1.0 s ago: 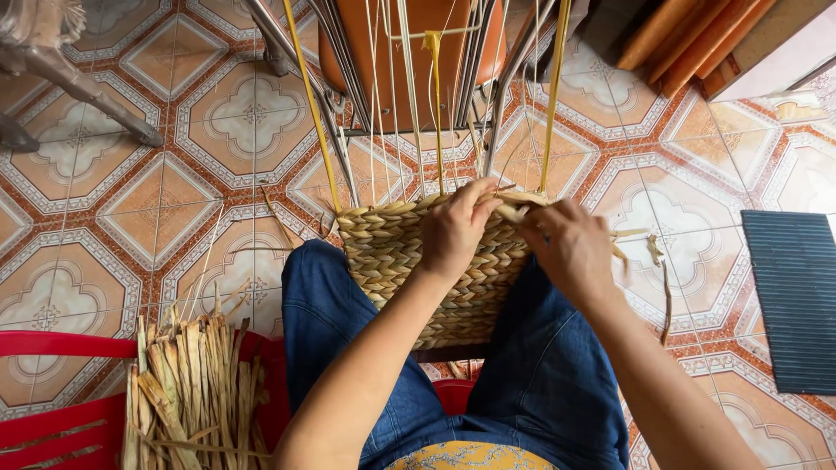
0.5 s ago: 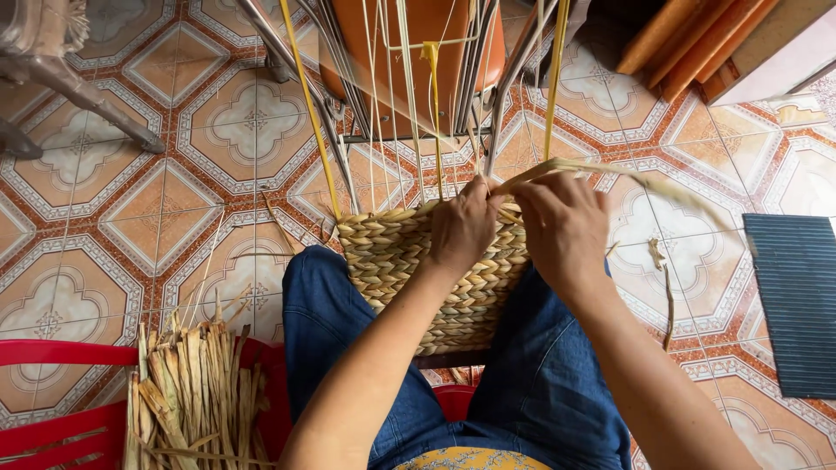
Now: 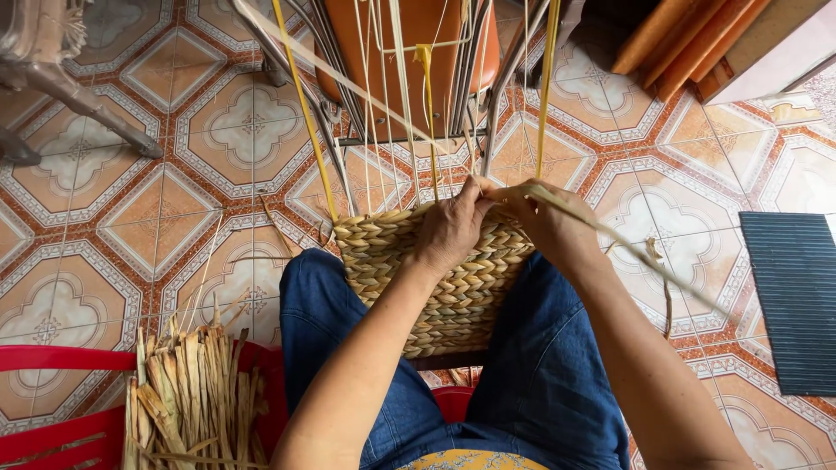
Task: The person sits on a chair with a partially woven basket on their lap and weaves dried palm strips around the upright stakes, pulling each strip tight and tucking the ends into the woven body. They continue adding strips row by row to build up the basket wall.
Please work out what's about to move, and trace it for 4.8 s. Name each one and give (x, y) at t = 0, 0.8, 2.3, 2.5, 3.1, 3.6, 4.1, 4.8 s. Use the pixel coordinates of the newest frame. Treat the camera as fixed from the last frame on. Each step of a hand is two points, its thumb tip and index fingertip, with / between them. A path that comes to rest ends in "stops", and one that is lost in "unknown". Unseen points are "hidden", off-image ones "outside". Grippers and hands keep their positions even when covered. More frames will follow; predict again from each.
pale dried palm strip: (359, 94) (397, 102) (607, 163) (621, 121) (553, 237) (576, 251) (404, 80) (517, 92)
long tan dried palm strip: (620, 243) (524, 209) (536, 209) (617, 246) (581, 189) (568, 205) (550, 210) (548, 209)
left hand: (489, 198)/(488, 191) (502, 193)/(504, 194) (513, 188)/(503, 190) (512, 195)/(507, 185) (522, 187)/(521, 201) (506, 168)/(512, 162) (522, 191)/(515, 183) (520, 178)/(516, 190)
right hand: (513, 196)/(518, 192) (542, 208)/(548, 182) (557, 201)/(560, 195) (530, 203)/(527, 189) (567, 196)/(558, 185) (574, 206)/(570, 200) (556, 222)/(556, 212) (571, 162)/(561, 147)

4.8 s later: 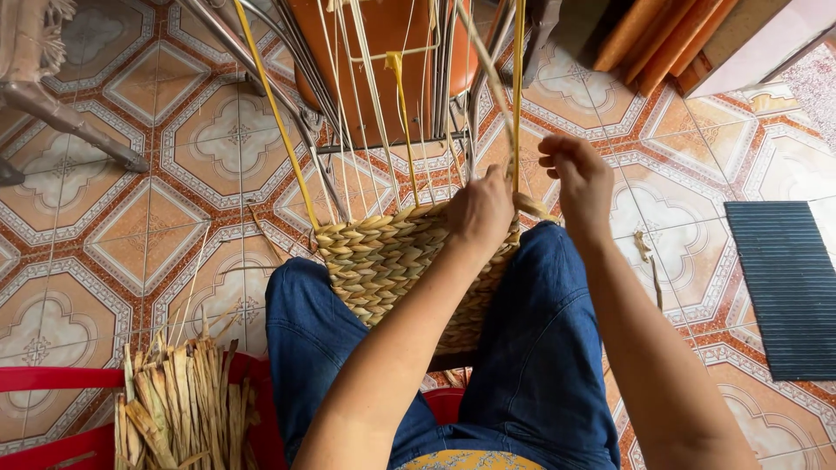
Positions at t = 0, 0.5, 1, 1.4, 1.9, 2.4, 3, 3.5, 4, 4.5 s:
pale dried palm strip: (496, 91) (609, 145) (582, 197) (490, 130) (556, 238) (538, 263) (546, 288) (455, 133) (491, 163) (462, 203)
long tan dried palm strip: (533, 206) (534, 209) (536, 211) (531, 193) (470, 146) (492, 139) (465, 275) (482, 286) (483, 291) (483, 269)
left hand: (504, 177)/(501, 189) (504, 175)/(503, 169) (520, 180)/(520, 186) (510, 167)/(513, 192) (503, 183)/(504, 176) (513, 170)/(498, 168) (487, 248)/(502, 246) (475, 229)/(491, 210) (524, 201)/(521, 189) (425, 219)/(423, 223)
right hand: (552, 159)/(542, 145) (569, 163)/(556, 167) (540, 207)/(544, 180) (541, 191)/(535, 184) (525, 191)/(517, 186) (514, 200)/(503, 185) (534, 209)/(533, 181) (514, 188)/(514, 180) (513, 180)/(513, 179) (509, 178)/(510, 179)

